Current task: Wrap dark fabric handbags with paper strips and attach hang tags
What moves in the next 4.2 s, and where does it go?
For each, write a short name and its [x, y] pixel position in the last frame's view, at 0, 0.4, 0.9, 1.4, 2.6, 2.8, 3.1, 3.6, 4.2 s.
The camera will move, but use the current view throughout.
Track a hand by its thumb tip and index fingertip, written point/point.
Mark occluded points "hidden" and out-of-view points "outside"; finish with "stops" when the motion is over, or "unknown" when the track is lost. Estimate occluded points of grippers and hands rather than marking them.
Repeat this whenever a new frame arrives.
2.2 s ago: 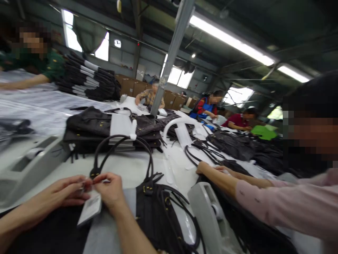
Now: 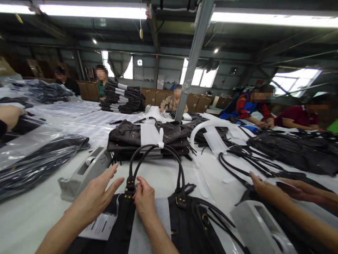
dark handbag with paper band: [153, 229] [151, 229] [151, 227] [150, 226] [149, 228] [149, 225] [151, 223] [147, 229] [148, 246]
small white handle tie: [161, 138] [161, 138] [161, 138] [160, 134] [169, 155] [171, 152] [170, 155] [172, 157] [159, 152]
left hand: [120, 178]/[117, 165] [136, 165]/[140, 178] [133, 168]/[136, 179] [134, 169]/[136, 179] [132, 167]/[136, 179] [134, 168]/[137, 179] [133, 168]/[138, 178] [135, 167]/[141, 177] [135, 170]/[134, 179]
right hand: [139, 184]/[135, 177] [152, 177]/[154, 162] [173, 146]/[173, 144] [159, 137]/[162, 141] [169, 150]/[163, 147] [165, 151]/[159, 143] [163, 145]/[163, 149] [154, 142]/[154, 142] [175, 196]/[170, 184]

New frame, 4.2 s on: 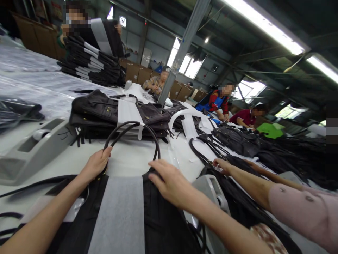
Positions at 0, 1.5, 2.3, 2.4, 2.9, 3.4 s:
dark handbag with paper band: [121, 215] outside outside outside outside outside
left hand: [110, 147]/[109, 156] [139, 211]/[135, 185] outside outside outside outside
right hand: [154, 172]/[149, 162] [184, 224]/[180, 220] outside outside outside [175, 252]/[168, 226]

